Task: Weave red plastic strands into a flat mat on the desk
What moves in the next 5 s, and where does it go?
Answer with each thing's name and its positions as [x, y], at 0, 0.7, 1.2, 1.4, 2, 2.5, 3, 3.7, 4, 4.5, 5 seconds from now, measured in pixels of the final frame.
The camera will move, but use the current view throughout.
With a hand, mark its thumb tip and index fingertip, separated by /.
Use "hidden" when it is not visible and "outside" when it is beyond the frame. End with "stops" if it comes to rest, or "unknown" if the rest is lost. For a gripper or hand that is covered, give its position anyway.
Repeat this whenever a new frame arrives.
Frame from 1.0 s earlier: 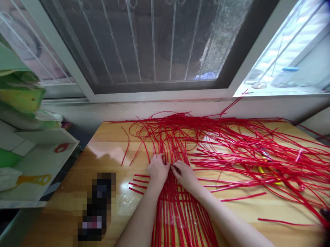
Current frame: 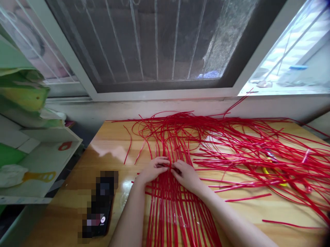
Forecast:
long red plastic strand: [171, 167] [166, 167] [169, 165] [170, 164] [169, 165] [171, 167] [170, 165] [170, 165] [168, 166] [164, 167] [166, 164]
left hand: [168, 169]/[171, 165] [163, 165]/[164, 163] [164, 158]/[166, 157] [167, 163]/[167, 157] [167, 165]/[168, 165] [168, 171]/[169, 165] [166, 170]/[167, 169] [166, 163]/[168, 150] [161, 166]/[159, 147] [151, 153]/[147, 142] [162, 163]/[163, 158]
right hand: [174, 170]/[174, 172] [169, 172]/[165, 169] [172, 169]/[169, 170] [171, 168]/[169, 169] [171, 167]/[170, 169] [171, 168]/[170, 170] [172, 166]/[171, 169] [171, 169]/[171, 171] [172, 172]/[169, 168] [165, 168]/[164, 171] [167, 165]/[166, 169]

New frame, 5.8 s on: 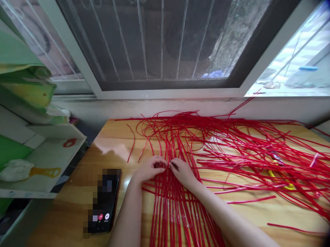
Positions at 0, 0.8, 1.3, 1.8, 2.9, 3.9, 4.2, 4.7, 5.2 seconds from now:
long red plastic strand: [169, 164] [165, 164] [164, 162] [166, 161] [160, 163] [163, 162] [163, 164] [163, 165] [172, 168]
left hand: [165, 169]/[168, 166] [154, 156]/[153, 155] [158, 151]/[161, 154] [162, 162]/[163, 160] [155, 163]/[153, 157] [154, 162]/[158, 161] [157, 164]/[161, 161] [145, 161]/[148, 158] [172, 177]/[167, 167]
right hand: [170, 164]/[169, 167] [169, 168]/[169, 167] [167, 162]/[166, 165] [168, 162]/[166, 164] [166, 170]/[161, 163] [166, 162]/[167, 167] [164, 166]/[165, 169] [175, 166]/[170, 161] [183, 179]/[180, 167]

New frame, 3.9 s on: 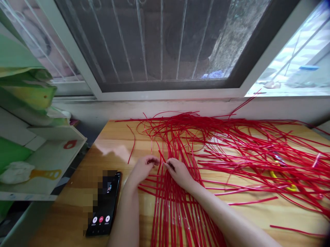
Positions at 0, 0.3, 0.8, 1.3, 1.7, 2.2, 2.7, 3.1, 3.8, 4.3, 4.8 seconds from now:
long red plastic strand: [163, 163] [163, 165] [164, 166] [173, 169] [174, 173] [176, 173] [176, 172] [175, 171] [176, 178] stops
left hand: [154, 164]/[159, 162] [158, 165]/[162, 162] [146, 162]/[148, 159] [173, 178]/[167, 168] [171, 178]/[167, 173] [179, 194]/[173, 177] [178, 193]/[173, 179] [175, 184]/[170, 171] [171, 182]/[168, 178] [169, 183]/[169, 177] [168, 184]/[171, 174]
right hand: [166, 164]/[168, 169] [165, 167]/[166, 171] [176, 167]/[171, 163] [184, 181]/[180, 169] [184, 180]/[182, 173] [187, 189]/[181, 177] [187, 190]/[181, 181] [187, 186]/[180, 173] [186, 184]/[182, 177] [186, 184]/[180, 175] [186, 185]/[181, 174]

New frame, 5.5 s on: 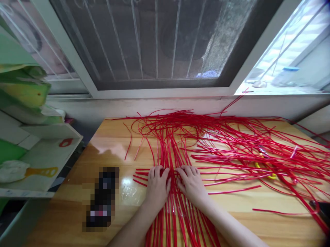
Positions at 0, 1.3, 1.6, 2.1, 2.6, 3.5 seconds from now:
long red plastic strand: [173, 170] [178, 169] [179, 170] [183, 169] stops
left hand: [168, 178]/[169, 169] [173, 166]/[167, 166] [175, 169]/[178, 163] [183, 181]/[185, 165] [182, 180]/[185, 169] [183, 185]/[185, 170]
right hand: [180, 178]/[176, 170] [188, 168]/[185, 164] [189, 169]/[185, 164] [189, 170]/[185, 166] [186, 174]/[181, 168] [188, 169]/[186, 166]

